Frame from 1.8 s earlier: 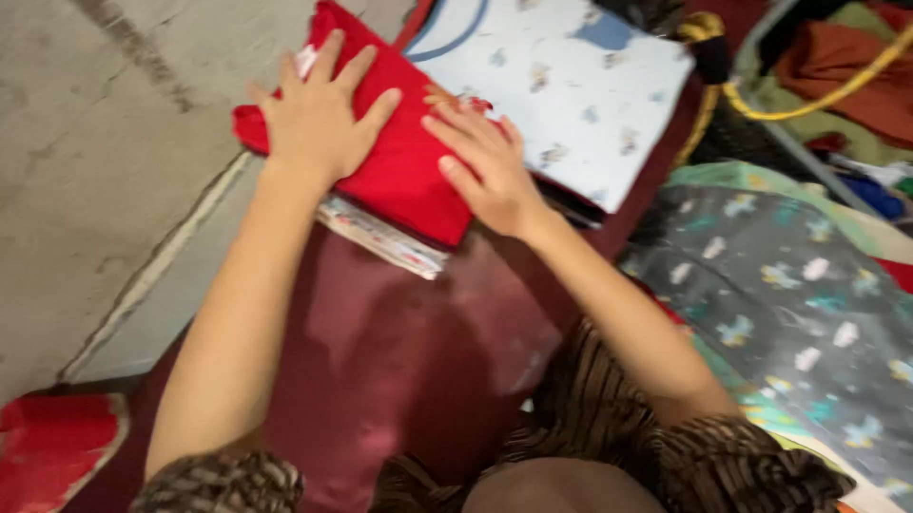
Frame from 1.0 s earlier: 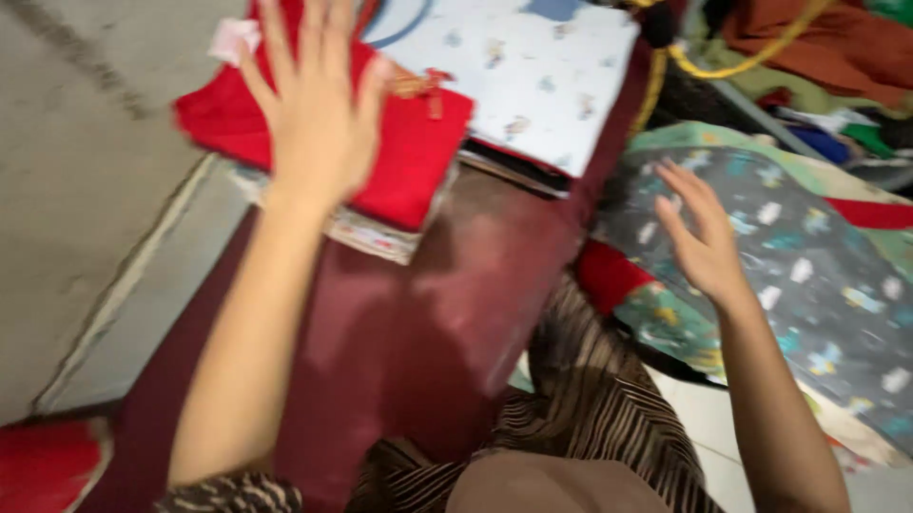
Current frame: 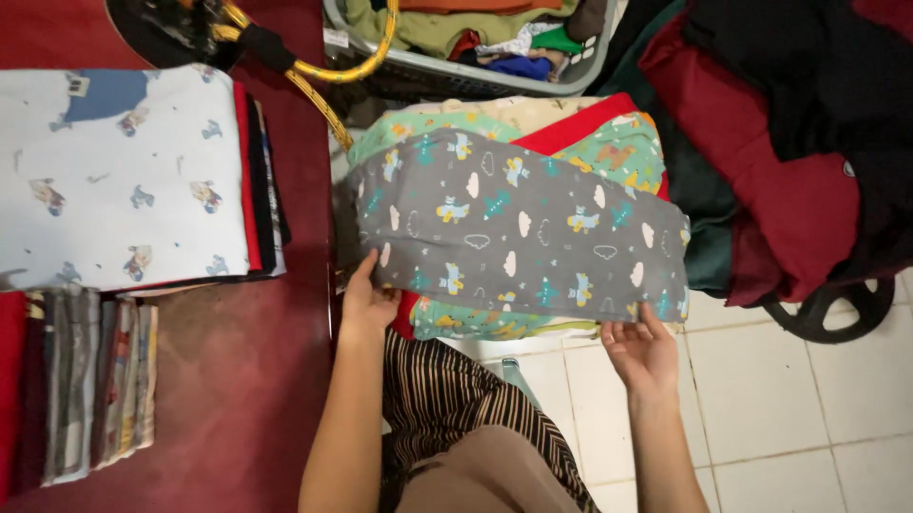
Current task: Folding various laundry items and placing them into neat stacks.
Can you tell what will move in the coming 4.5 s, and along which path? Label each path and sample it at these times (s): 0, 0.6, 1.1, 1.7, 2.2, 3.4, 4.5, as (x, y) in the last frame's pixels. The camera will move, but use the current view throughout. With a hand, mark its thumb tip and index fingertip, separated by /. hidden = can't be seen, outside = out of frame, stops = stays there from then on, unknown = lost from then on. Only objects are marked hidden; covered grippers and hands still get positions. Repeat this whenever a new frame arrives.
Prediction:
grey airplane-print pants: (516, 228) (481, 295) outside outside outside outside outside
left hand: (374, 250)/(384, 251) (346, 334)/(346, 301) outside outside outside outside outside
right hand: (646, 307)/(635, 307) (667, 311)/(680, 280) unknown

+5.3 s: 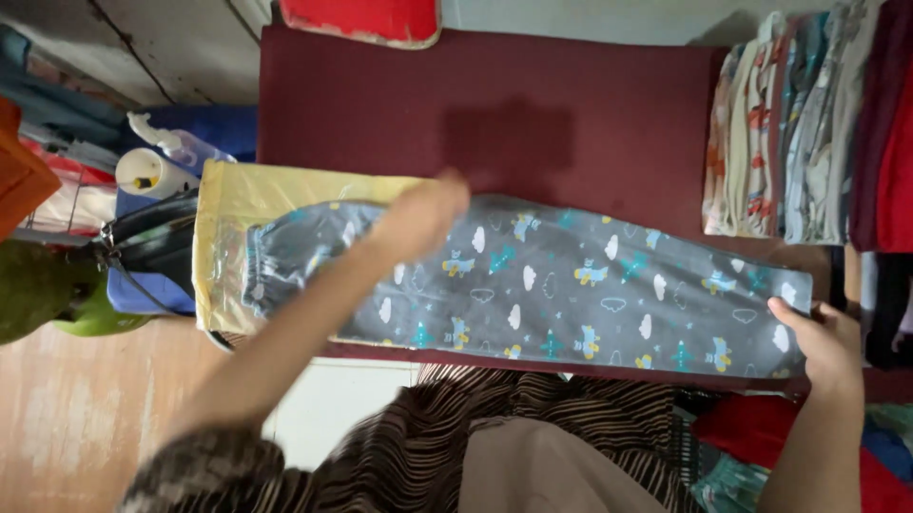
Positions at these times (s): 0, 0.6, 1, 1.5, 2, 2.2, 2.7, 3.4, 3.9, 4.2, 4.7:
grey airplane-print pants: (528, 282) (527, 286) (519, 287) (528, 293) (449, 278) (429, 271) (416, 280) (413, 278) (417, 277) (419, 280) (466, 284)
left hand: (445, 216)/(453, 210) (422, 261)/(435, 248) (414, 267)/(422, 259) (435, 295)/(439, 260) (524, 295)/(523, 302) (462, 270)/(463, 269) (399, 241)/(407, 239) (387, 225)/(376, 224) (391, 220)/(373, 226) (443, 247)/(421, 207) (461, 260)/(433, 220)
right hand: (774, 302)/(787, 300) (780, 301)/(789, 300) (771, 302)/(780, 297) (775, 318)/(786, 307) (611, 299)/(615, 267) (588, 267)/(587, 232) (546, 238)/(545, 240) (528, 230)/(538, 230) (531, 225)/(545, 222) (555, 239)/(564, 224) (600, 300)/(595, 282)

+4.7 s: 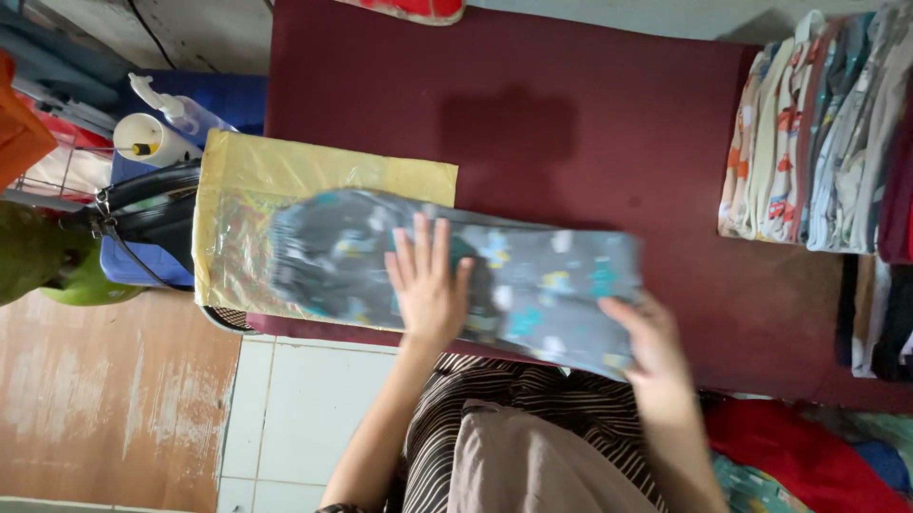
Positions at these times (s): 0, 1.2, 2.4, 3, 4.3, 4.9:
grey airplane-print pants: (471, 285) (523, 285) (515, 281) (512, 280) (593, 297) (549, 259)
yellow plastic package: (307, 178) (307, 178) (307, 178) (307, 178) (479, 228) (467, 234)
left hand: (467, 260)/(439, 219) (423, 254)/(420, 256) (604, 341)/(617, 288) (593, 317)/(577, 250) (412, 262)/(360, 230) (509, 228)/(494, 212)
right hand: (607, 304)/(601, 286) (570, 213)/(566, 220) (602, 210)/(592, 221) (575, 198)/(575, 199) (626, 305)/(593, 245) (592, 258)/(610, 244)

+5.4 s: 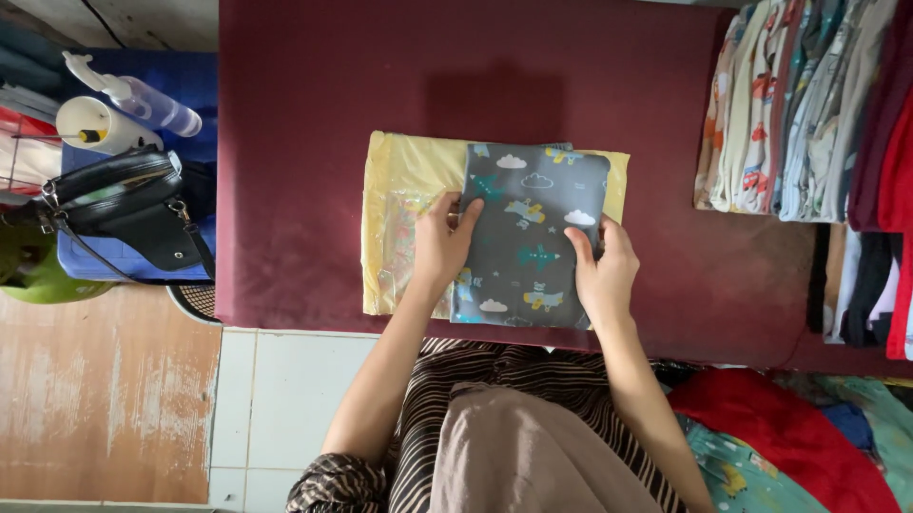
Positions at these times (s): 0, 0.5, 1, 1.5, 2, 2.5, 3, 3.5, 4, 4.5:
grey airplane-print pants: (528, 235) (534, 226) (532, 246) (515, 279) outside outside outside outside outside outside
green llama-print pants: (742, 473) (742, 473) (742, 473) (742, 473) (742, 473) (742, 473) (742, 473) (742, 473) (742, 473) outside
left hand: (480, 203)/(470, 201) (537, 280)/(534, 233) (539, 217)/(504, 147) (582, 226)/(571, 180) outside outside outside outside outside outside/(808, 497)
right hand: (570, 229)/(594, 216) (558, 288)/(567, 250) (560, 320)/(603, 281) (543, 342)/(564, 317) outside outside outside outside outside outside

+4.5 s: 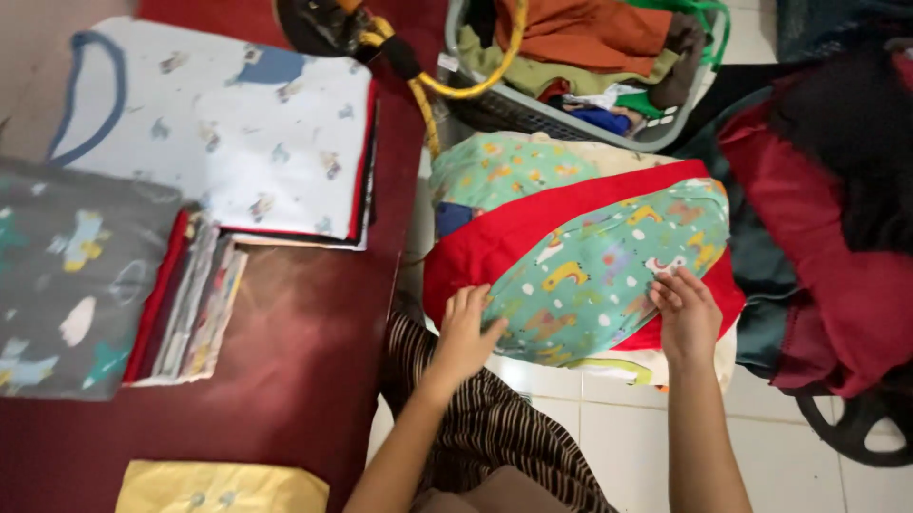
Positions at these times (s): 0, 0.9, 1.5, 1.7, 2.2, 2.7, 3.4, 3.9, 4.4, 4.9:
green llama-print pants: (599, 274) (532, 347) outside outside outside outside outside outside outside outside
left hand: (504, 317)/(486, 283) (417, 472)/(415, 372) outside outside outside outside outside outside outside outside
right hand: (674, 279)/(671, 265) (683, 297)/(644, 276) (344, 354)/(324, 331) (349, 356)/(339, 346) (351, 343)/(344, 337) (345, 341)/(341, 336) outside outside (279, 503)/(275, 490) outside

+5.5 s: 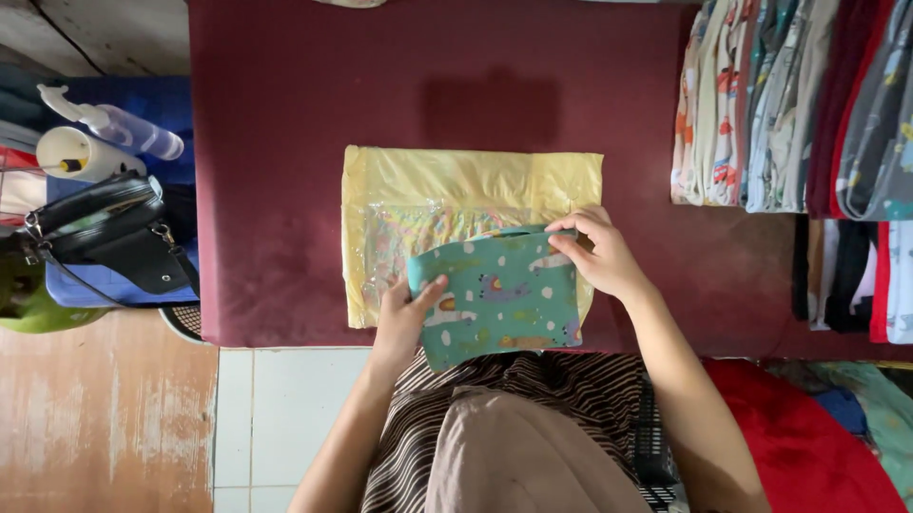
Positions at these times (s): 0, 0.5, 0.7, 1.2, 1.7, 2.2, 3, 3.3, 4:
green llama-print pants: (499, 296) (509, 276) (513, 251) (513, 250) (510, 248) (508, 256) (564, 315) outside outside
left hand: (440, 280)/(446, 279) (461, 256)/(443, 248) (511, 202)/(508, 189) (518, 185)/(515, 169) (563, 262)/(571, 205) (562, 267)/(567, 210) (536, 269)/(538, 255) outside outside
right hand: (550, 244)/(547, 233) (575, 261)/(578, 254) (563, 309)/(564, 306) (559, 316)/(562, 306) (537, 315)/(552, 283) (544, 318)/(565, 284) (611, 373)/(619, 313) outside outside

